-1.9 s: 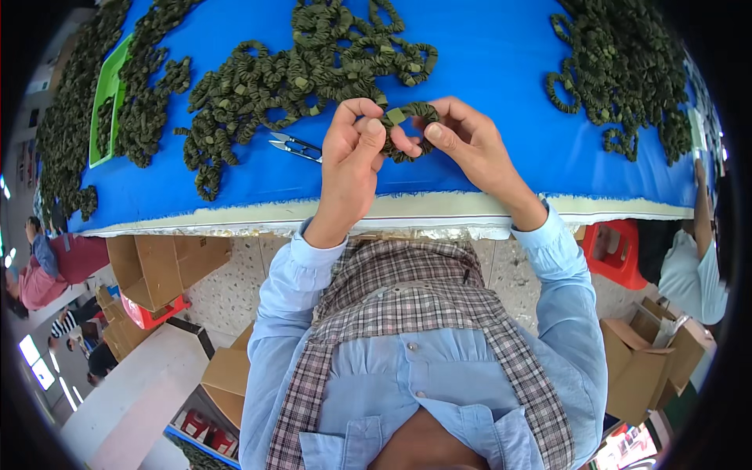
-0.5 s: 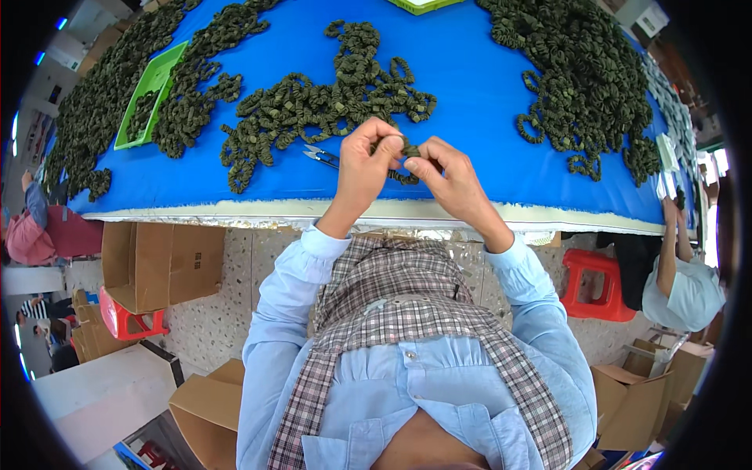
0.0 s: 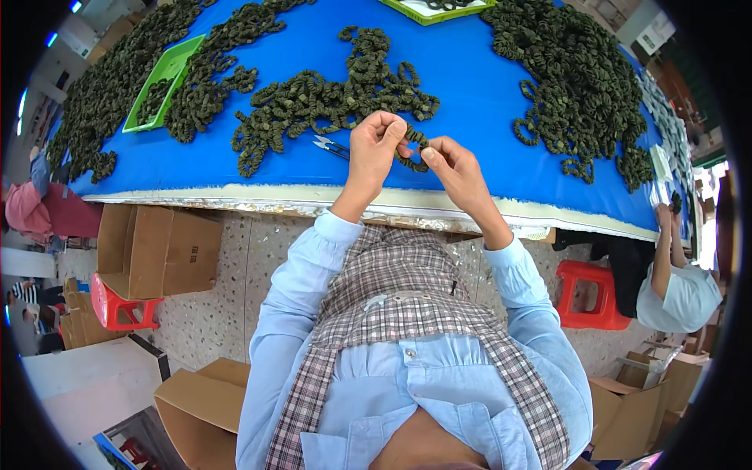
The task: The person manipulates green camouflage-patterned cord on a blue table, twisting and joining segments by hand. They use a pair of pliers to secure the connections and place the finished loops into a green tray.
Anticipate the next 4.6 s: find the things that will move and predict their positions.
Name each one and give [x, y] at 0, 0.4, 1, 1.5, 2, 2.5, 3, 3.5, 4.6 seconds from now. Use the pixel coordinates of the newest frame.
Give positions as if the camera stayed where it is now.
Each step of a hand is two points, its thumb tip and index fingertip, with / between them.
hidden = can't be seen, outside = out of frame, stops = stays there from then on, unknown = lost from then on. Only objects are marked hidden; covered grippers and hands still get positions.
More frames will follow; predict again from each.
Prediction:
dark green ruched fabric loop: [412, 150] [408, 157] [444, 137] [538, 116] hidden hidden hidden hidden hidden
dark green ruched fabric loop: [348, 34] [348, 34] [348, 34] [348, 34] [348, 34] [347, 39] [380, 96] [404, 127] [412, 139]
left hand: [404, 121]/[405, 127] [402, 124]/[403, 129] [394, 133]/[403, 132] [390, 154]/[395, 150] [397, 166]/[402, 159] [402, 173]/[408, 166] [366, 94]/[380, 88] [411, 118]/[405, 110] [389, 115]/[397, 114]
right hand: [426, 150]/[429, 161] [417, 155]/[422, 161] [463, 133]/[452, 143] [555, 123]/[544, 124] [437, 74]/[431, 80] [350, 34]/[347, 30] [398, 96]/[385, 87] [409, 132]/[419, 119] [432, 127]/[424, 127]

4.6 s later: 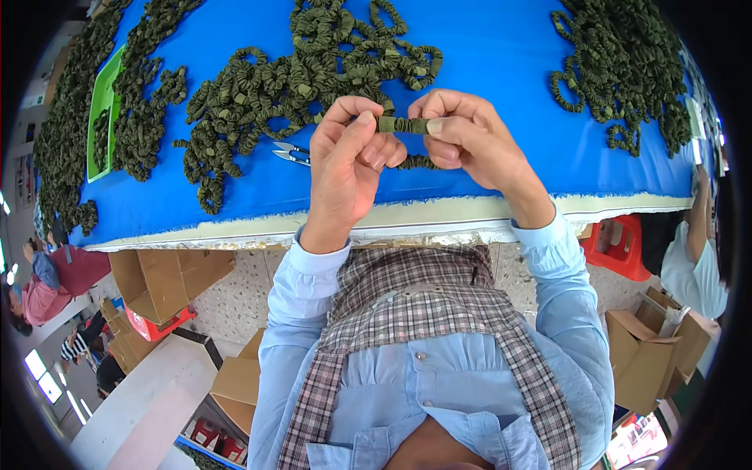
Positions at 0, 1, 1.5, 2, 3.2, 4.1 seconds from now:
left hand: [365, 115]/[377, 110] [372, 145]/[368, 118] [378, 147]/[381, 159] [379, 151]/[375, 161] [378, 140]/[382, 149] [389, 141]/[390, 152]
right hand: [437, 125]/[424, 123] [404, 162]/[397, 142] [420, 146]/[416, 124] [395, 165]/[390, 146] [407, 160]/[413, 140] [398, 166]/[395, 137]

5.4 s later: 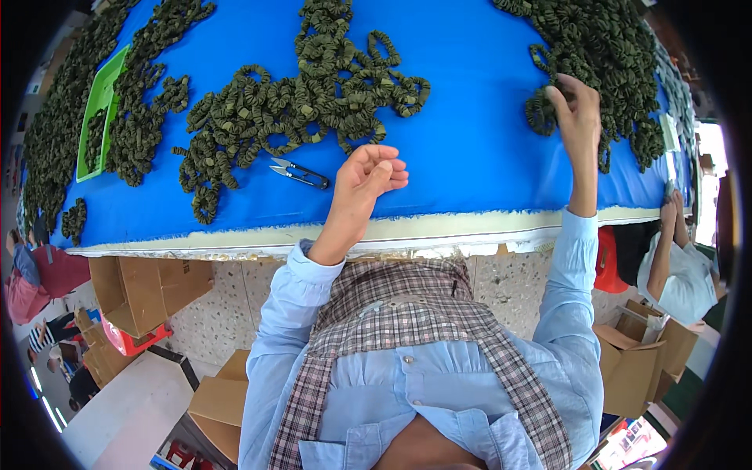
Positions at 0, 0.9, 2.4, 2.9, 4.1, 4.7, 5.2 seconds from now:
dark green ruched fabric loop: [408, 99] [409, 98] [415, 154] [402, 165] [393, 171] [403, 170] [405, 167]
left hand: [388, 161]/[396, 154] [400, 140]/[406, 130] [418, 170]/[405, 156] [403, 163]/[389, 143] [381, 149]/[385, 152] [375, 147]/[382, 150] [369, 156]/[372, 149]
right hand: [557, 86]/[563, 79] [412, 83]/[415, 77] [421, 138]/[416, 135] [408, 167]/[406, 151] [402, 165]/[405, 165] [416, 152]/[421, 158] [401, 165]/[401, 158]

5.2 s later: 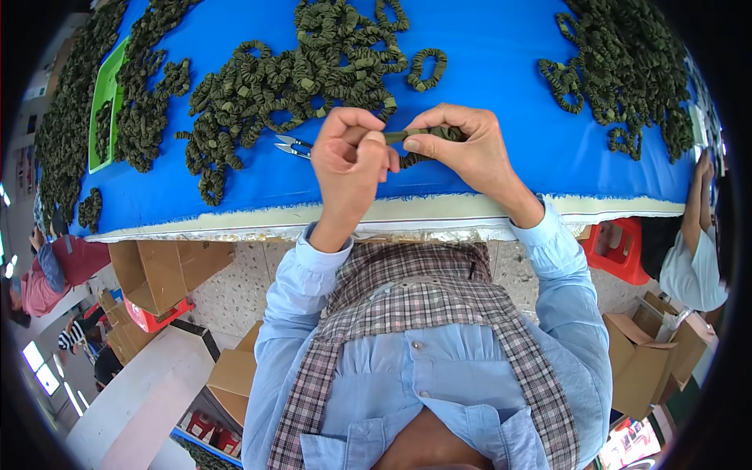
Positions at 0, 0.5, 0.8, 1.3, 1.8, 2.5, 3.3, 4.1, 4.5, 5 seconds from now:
dark green ruched fabric loop: [414, 145] [414, 150] [423, 151] [401, 149] [402, 157] [396, 147] [401, 151] [414, 154] [419, 151] [415, 157]
left hand: [374, 132]/[377, 124] [386, 137]/[386, 147] [393, 132]/[393, 147] [347, 126]/[356, 144] [375, 140]/[375, 157] [352, 134]/[362, 150] [381, 134]/[386, 132] [392, 133]/[383, 118] [388, 136]/[381, 119] [401, 152]/[395, 153]
right hand: [410, 141]/[411, 133] [441, 115]/[434, 116] [401, 157]/[403, 136] [419, 149]/[418, 129] [413, 149]/[405, 120] [405, 153]/[397, 134] [404, 151]/[404, 131] [402, 166]/[401, 143] [409, 152]/[407, 147] [412, 165]/[409, 140]

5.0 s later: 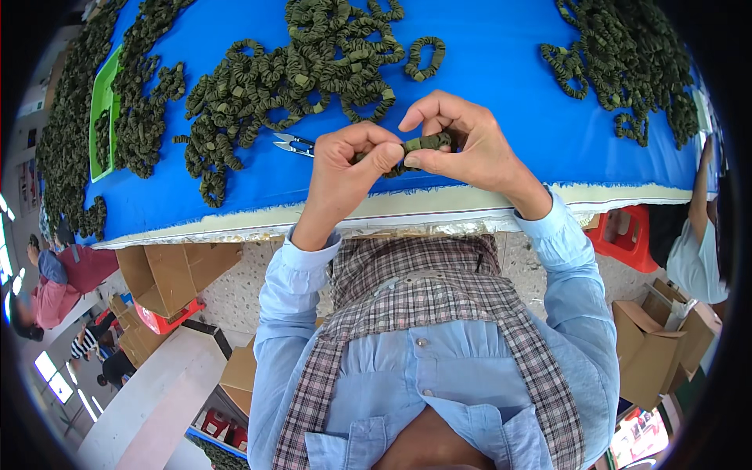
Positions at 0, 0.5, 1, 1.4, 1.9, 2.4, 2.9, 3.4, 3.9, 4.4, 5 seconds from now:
dark green ruched fabric loop: [416, 149] [417, 150] [414, 152] [407, 132] [421, 142] [447, 131] hidden hidden hidden hidden hidden
dark green ruched fabric loop: [424, 59] [424, 59] [424, 59] [424, 59] [424, 59] [424, 59] [424, 59] [425, 61] [432, 104] [431, 112] [437, 142]
left hand: [401, 145]/[395, 146] [389, 141]/[383, 152] [374, 136]/[378, 151] [372, 116]/[389, 108] [420, 121]/[421, 118] [434, 108]/[438, 97] [432, 129]/[432, 112] [423, 119]/[419, 102] [411, 130]/[409, 107] [402, 135]/[400, 101] [423, 145]/[423, 145]
right hand: [413, 157]/[408, 132] [408, 158]/[402, 142] [413, 155]/[411, 141] [419, 133]/[417, 110] [426, 145]/[445, 142] [461, 125]/[474, 144] [584, 58]/[568, 58] [436, 53]/[442, 39] [465, 86]/[449, 70] [462, 116]/[449, 87] [437, 140]/[427, 100]

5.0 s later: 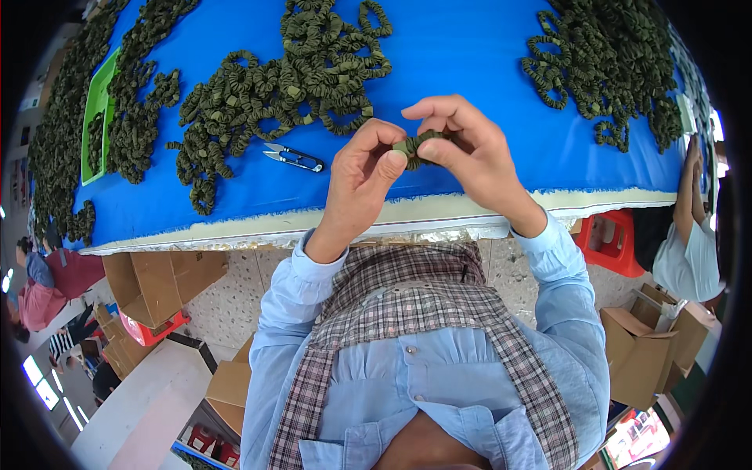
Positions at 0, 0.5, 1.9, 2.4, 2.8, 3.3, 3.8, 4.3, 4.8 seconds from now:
dark green ruched fabric loop: [421, 149] [401, 169] [408, 162] [397, 165] [407, 162] [398, 159] [400, 141] [413, 153] [410, 154]
left hand: [408, 153]/[408, 154] [363, 164]/[375, 178] [360, 161]/[374, 176] [363, 154]/[365, 172] [371, 157]/[374, 172] [392, 157]/[388, 166] [359, 139]/[372, 152] [383, 146]/[387, 167] [361, 146]/[371, 175]
right hand: [421, 149]/[413, 112] [432, 132]/[420, 117] [423, 162]/[419, 147] [409, 158]/[404, 133] [400, 169]/[396, 157] [408, 162]/[401, 142] [427, 124]/[412, 113] [397, 165]/[393, 145] [411, 162]/[413, 155]

